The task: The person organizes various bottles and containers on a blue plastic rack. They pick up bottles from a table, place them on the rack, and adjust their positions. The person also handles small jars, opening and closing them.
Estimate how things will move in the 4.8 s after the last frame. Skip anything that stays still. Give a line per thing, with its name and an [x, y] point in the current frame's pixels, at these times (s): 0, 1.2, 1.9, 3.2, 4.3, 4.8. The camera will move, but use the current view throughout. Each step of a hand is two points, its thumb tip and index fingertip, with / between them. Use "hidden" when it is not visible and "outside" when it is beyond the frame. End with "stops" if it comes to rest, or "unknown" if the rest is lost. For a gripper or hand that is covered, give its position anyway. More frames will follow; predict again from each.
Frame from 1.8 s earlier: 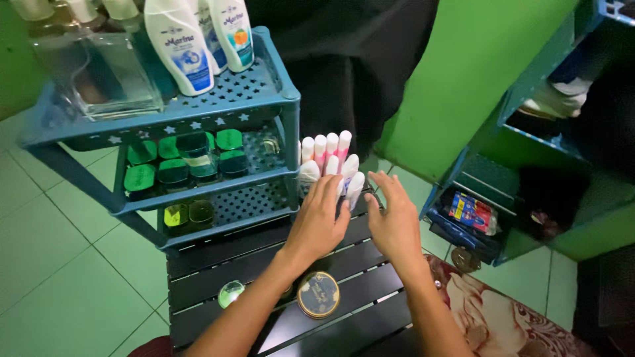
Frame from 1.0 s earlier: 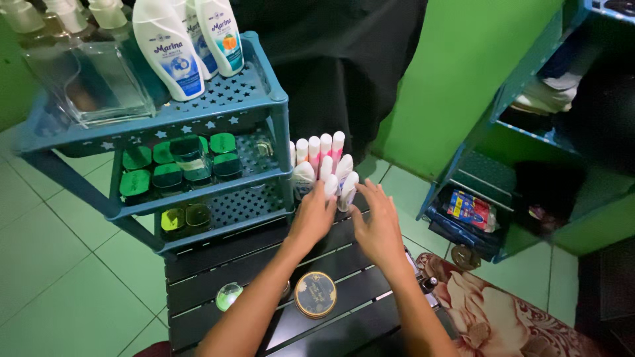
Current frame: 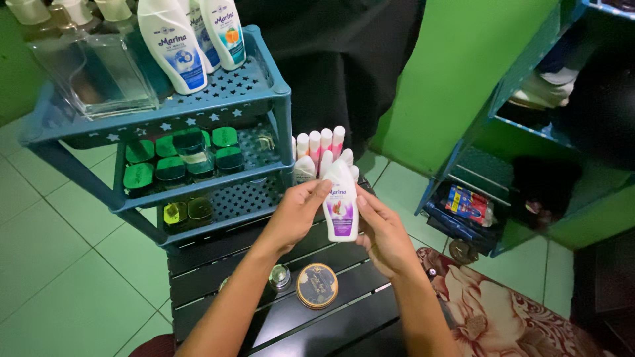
white Marina lotion bottle with purple label: [340, 203] [230, 3] [202, 14] [200, 30] stops
left hand: [328, 184]/[344, 189] outside [166, 25]/[157, 4] [219, 67]/[205, 45] [352, 194]/[339, 175] [354, 191]/[342, 174]
right hand: [362, 200]/[347, 185] [217, 56]/outside [201, 61]/[223, 20] [236, 55]/[257, 21] [356, 204]/[367, 184] [354, 204]/[368, 180]

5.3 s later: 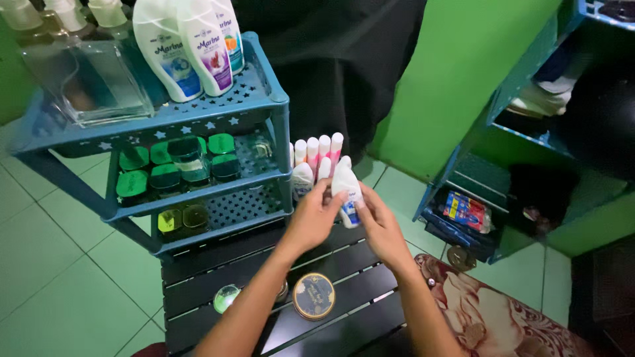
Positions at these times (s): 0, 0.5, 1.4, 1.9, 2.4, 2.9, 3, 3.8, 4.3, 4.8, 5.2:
white Marina lotion bottle with blue label: [346, 195] [337, 203] [305, 66] [235, 21] [236, 36] [238, 33] [238, 35] [231, 39] stops
left hand: [343, 197]/[340, 189] [328, 191]/[337, 189] [264, 111]/[262, 96] [213, 69]/[206, 66] [222, 81]/[206, 83] [227, 82]/[206, 79] [226, 80]/[206, 80] [315, 213]/[309, 193] [320, 224]/[308, 201] [333, 206]/[323, 185] [337, 199]/[329, 180]
right hand: [358, 203]/[356, 183] [356, 210]/[345, 193] [288, 120]/[317, 61] [224, 72]/[248, 24] [236, 75]/[259, 39] [240, 81]/[266, 44] [240, 81]/[266, 44] [322, 212]/[340, 189] [328, 221]/[349, 196] [344, 201]/[353, 172] [356, 186]/[349, 151]

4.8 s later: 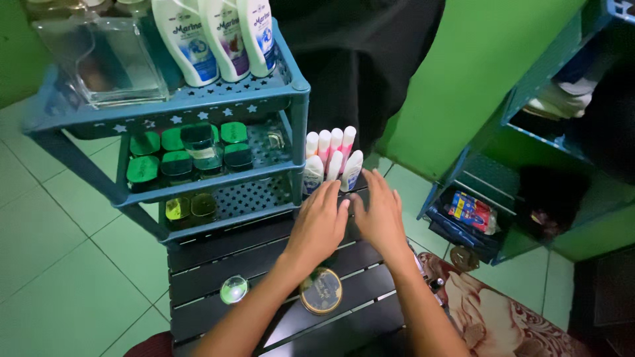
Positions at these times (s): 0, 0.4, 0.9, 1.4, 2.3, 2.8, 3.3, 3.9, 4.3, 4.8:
white Marina lotion bottle with blue label: [351, 172] [351, 172] [352, 174] [353, 181] [345, 216] [339, 207] [364, 158] [279, 9] [178, 22] [168, 41]
left hand: [346, 203]/[336, 182] [350, 197]/[342, 177] [348, 200]/[339, 179] [345, 207]/[336, 184] [334, 206]/[349, 219] [328, 210]/[333, 214] [348, 202]/[335, 179] [206, 95]/[192, 76] [165, 44]/[135, 3] [167, 55]/[126, 9]
right hand: [355, 198]/[366, 170] [368, 184]/[362, 149] [353, 172]/[360, 153] [351, 183]/[358, 169] [367, 184]/[355, 183] [349, 206]/[340, 195] [341, 180]/[352, 161] [245, 49]/[274, 11] [172, 55]/[193, 36] [208, 82]/[226, 78]

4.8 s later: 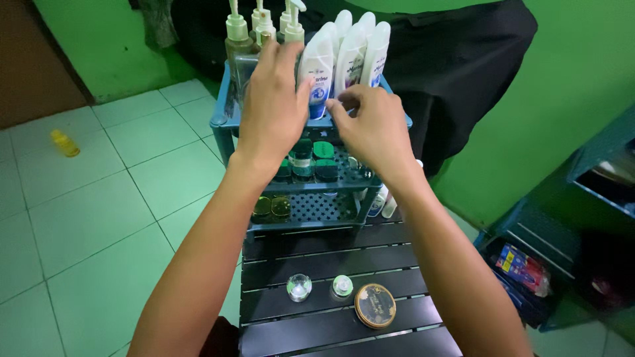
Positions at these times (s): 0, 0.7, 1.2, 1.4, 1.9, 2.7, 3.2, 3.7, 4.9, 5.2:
white Marina lotion bottle with purple label: [390, 206] [390, 206] [390, 206] [390, 206] [403, 207] [400, 230] [410, 163] [362, 70] [351, 73] [350, 70]
left hand: [311, 82]/[298, 48] [386, 217]/[382, 203] [396, 226]/[389, 203] [396, 224]/[389, 202] [399, 226]/[392, 203] [400, 231]/[399, 223] [380, 195]/[378, 160] [309, 91]/[290, 59] [312, 101]/[297, 88] [336, 103]/[314, 92]
right hand: [331, 105]/[341, 104] [414, 200]/[423, 189] [403, 213]/[411, 201] [406, 207]/[403, 180] [408, 216]/[407, 199] [410, 210]/[406, 209] [384, 174]/[414, 147] [337, 77]/[370, 55] [341, 99]/[372, 80] [352, 101]/[384, 78]

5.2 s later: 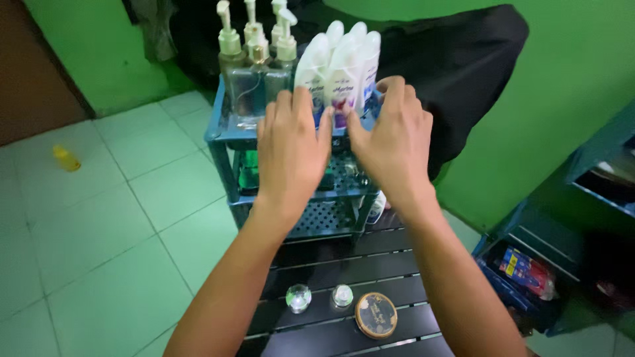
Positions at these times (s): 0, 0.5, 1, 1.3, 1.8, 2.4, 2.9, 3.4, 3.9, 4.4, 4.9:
white Marina lotion bottle with blue label: [376, 208] [376, 208] [376, 208] [377, 210] [387, 243] [385, 162] [390, 27] [376, 63] [368, 75] [369, 66] [369, 68]
left hand: [331, 113]/[309, 102] [384, 202]/[372, 195] [389, 247]/[379, 235] [385, 247]/[375, 234] [380, 254]/[371, 230] [367, 186]/[364, 165] [339, 62]/[339, 32] [322, 81]/[327, 61] [318, 90]/[322, 71] [316, 105]/[310, 95] [318, 106]/[310, 99]
right hand: [348, 110]/[379, 87] [422, 171]/[439, 164] [380, 211]/[378, 183] [378, 211]/[381, 195] [392, 236]/[398, 221] [370, 173]/[394, 141] [361, 45]/[391, 16] [356, 73]/[385, 47] [352, 90]/[382, 62] [352, 92]/[381, 70] [352, 95]/[382, 73]

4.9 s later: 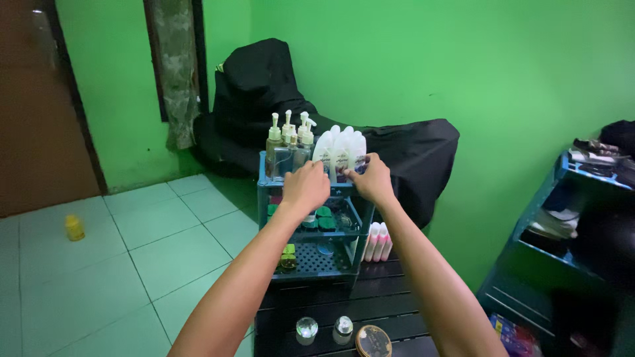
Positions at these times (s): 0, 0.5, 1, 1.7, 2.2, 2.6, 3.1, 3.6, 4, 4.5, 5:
white Lovely lotion bottle with orange label: [363, 249] [363, 249] [363, 249] [363, 249] [363, 249] [363, 249] [363, 249] [363, 249] [364, 252] [365, 255] [375, 273]
left hand: [324, 177]/[319, 173] [330, 175]/[322, 168] [330, 237]/[326, 222] [269, 291]/[259, 272] [222, 309]/[210, 291] [253, 308]/[242, 289] [352, 309]/[341, 284] [365, 301]/[356, 276] [362, 298]/[353, 274] [360, 301]/[352, 278] [361, 308]/[358, 288]
right hand: [345, 173]/[364, 160] [346, 172]/[367, 154] [365, 238]/[381, 222] [298, 292]/[311, 267] [259, 307]/[278, 319] [283, 307]/[287, 302] [367, 305]/[372, 303] [369, 260]/[371, 247] [359, 253]/[356, 234] [361, 264]/[363, 243] [381, 277]/[383, 263]

